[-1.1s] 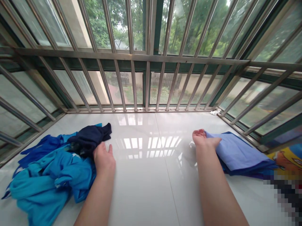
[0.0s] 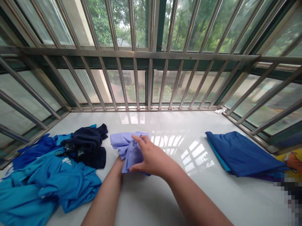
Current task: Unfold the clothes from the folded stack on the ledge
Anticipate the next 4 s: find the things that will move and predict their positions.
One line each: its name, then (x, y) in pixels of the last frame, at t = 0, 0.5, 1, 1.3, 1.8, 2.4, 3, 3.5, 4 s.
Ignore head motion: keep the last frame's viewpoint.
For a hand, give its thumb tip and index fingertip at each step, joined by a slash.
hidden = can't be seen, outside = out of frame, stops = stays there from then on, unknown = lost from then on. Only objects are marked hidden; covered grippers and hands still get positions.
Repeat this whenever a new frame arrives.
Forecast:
lavender T-shirt: (130, 149) (151, 133) (140, 150) (141, 151) (151, 165) (147, 174) (163, 147) (158, 146) (137, 156)
right hand: (130, 171)/(131, 138) (190, 112)/(178, 117) (140, 165)/(141, 150) (142, 146)/(144, 150) (163, 123)/(161, 128) (136, 151)/(139, 152) (182, 114)/(177, 117) (189, 116)/(195, 112) (149, 141)/(144, 143)

